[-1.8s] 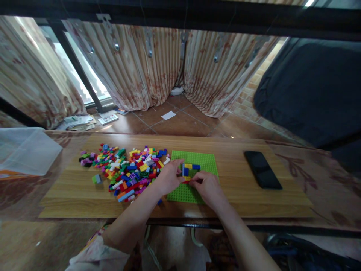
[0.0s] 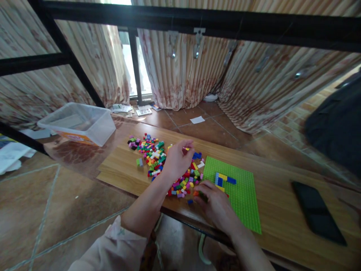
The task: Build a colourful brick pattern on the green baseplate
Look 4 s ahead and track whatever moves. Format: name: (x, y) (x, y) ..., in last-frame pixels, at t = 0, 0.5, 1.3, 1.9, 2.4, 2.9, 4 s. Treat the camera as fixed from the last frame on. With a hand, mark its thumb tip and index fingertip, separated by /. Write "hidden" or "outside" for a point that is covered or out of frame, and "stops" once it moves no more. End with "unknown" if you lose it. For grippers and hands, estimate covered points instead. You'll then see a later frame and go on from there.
left hand: (193, 150)/(195, 144) (189, 148)/(191, 141) (185, 145)/(186, 139) (214, 169)/(219, 164) (219, 176)/(223, 171) (218, 178)/(221, 172) (218, 181)/(220, 173)
right hand: (196, 197)/(192, 192) (200, 179)/(198, 177) (216, 170)/(213, 161) (251, 177)/(247, 171) (245, 182)/(241, 175) (241, 183)/(238, 177) (227, 185)/(226, 182)

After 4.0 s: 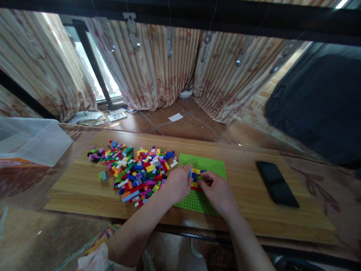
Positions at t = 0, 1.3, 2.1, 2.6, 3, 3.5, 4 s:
left hand: (190, 178)/(193, 169) (189, 179)/(193, 171) (190, 185)/(196, 181) (175, 167)/(183, 160) (154, 154)/(160, 150) (155, 155)/(160, 153) (166, 161)/(172, 160)
right hand: (200, 180)/(199, 177) (200, 178)/(198, 177) (200, 177)/(197, 179) (201, 170)/(198, 171) (176, 175)/(173, 176) (173, 168)/(170, 167) (176, 163)/(174, 165)

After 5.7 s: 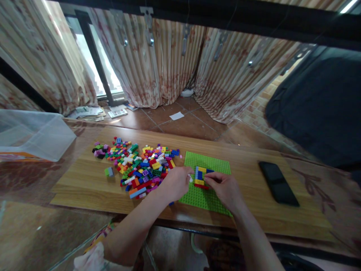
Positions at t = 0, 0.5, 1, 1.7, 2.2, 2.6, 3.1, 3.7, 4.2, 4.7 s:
right hand: (205, 178)/(203, 177) (205, 179)/(204, 179) (204, 180)/(203, 181) (210, 178)/(207, 181) (206, 179)/(205, 181) (203, 178)/(201, 181) (202, 178)/(202, 180) (202, 177)/(202, 179) (201, 176)/(202, 180) (209, 167)/(206, 170)

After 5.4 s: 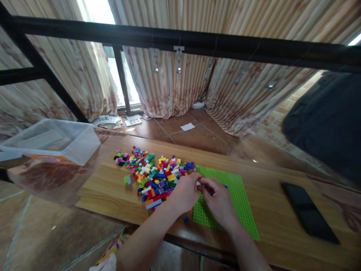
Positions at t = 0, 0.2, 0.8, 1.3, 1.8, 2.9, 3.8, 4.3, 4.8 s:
white brick: (199, 183) (200, 183) (226, 186) (225, 185) (237, 187) hidden hidden hidden hidden
small pink brick: hidden hidden hidden hidden (207, 175) (221, 186) (223, 197) (219, 199) (219, 199)
left hand: (196, 184)/(204, 184) (197, 184)/(205, 178) (184, 175)/(188, 172) (182, 170)/(184, 172) (211, 179)/(209, 177) (225, 186)/(220, 182) (207, 184)/(209, 180) (208, 187)/(209, 184) (209, 195)/(211, 188)
right hand: (201, 186)/(196, 183) (201, 186)/(196, 182) (227, 188)/(224, 183) (227, 187)/(224, 183) (238, 179)/(231, 180) (225, 185)/(224, 193) (222, 194)/(222, 200) (219, 196)/(218, 203) (218, 196)/(219, 203)

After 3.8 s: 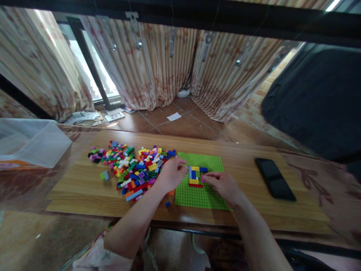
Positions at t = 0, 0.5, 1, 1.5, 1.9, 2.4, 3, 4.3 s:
white brick: hidden hidden hidden hidden hidden (211, 172) (214, 164) (205, 172)
left hand: (187, 169)/(189, 166) (188, 172)/(190, 170) (190, 179)/(192, 173) (189, 179)/(192, 173) (189, 178)/(192, 172) (198, 168)/(202, 170) (197, 165)/(201, 169) (195, 168)/(196, 169)
right hand: (201, 177)/(202, 182) (199, 179)/(200, 185) (199, 179)/(201, 185) (198, 179)/(202, 186) (202, 173)/(205, 182) (211, 171)/(207, 163) (214, 165)/(212, 158) (206, 172)/(204, 173)

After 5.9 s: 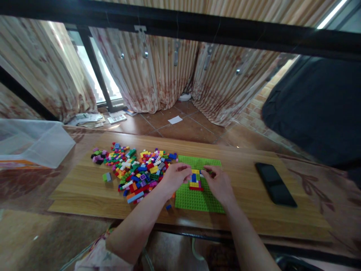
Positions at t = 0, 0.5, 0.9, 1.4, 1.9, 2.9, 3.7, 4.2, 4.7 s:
orange brick: (173, 196) (173, 196) (173, 196) (173, 196) (172, 196) (202, 178) hidden hidden hidden
left hand: (193, 170)/(194, 171) (192, 171)/(193, 173) (188, 165)/(191, 168) (178, 165)/(180, 161) (170, 171)/(174, 172) (173, 174)/(175, 177) (200, 186)/(202, 182) (200, 188)/(202, 182) (201, 189)/(202, 183)
right hand: (203, 171)/(203, 168) (201, 172)/(199, 171) (208, 168)/(205, 168) (195, 170)/(191, 171) (172, 199)/(168, 196) (204, 180)/(202, 179) (208, 173)/(210, 170) (204, 174)/(209, 169) (203, 174)/(208, 171)

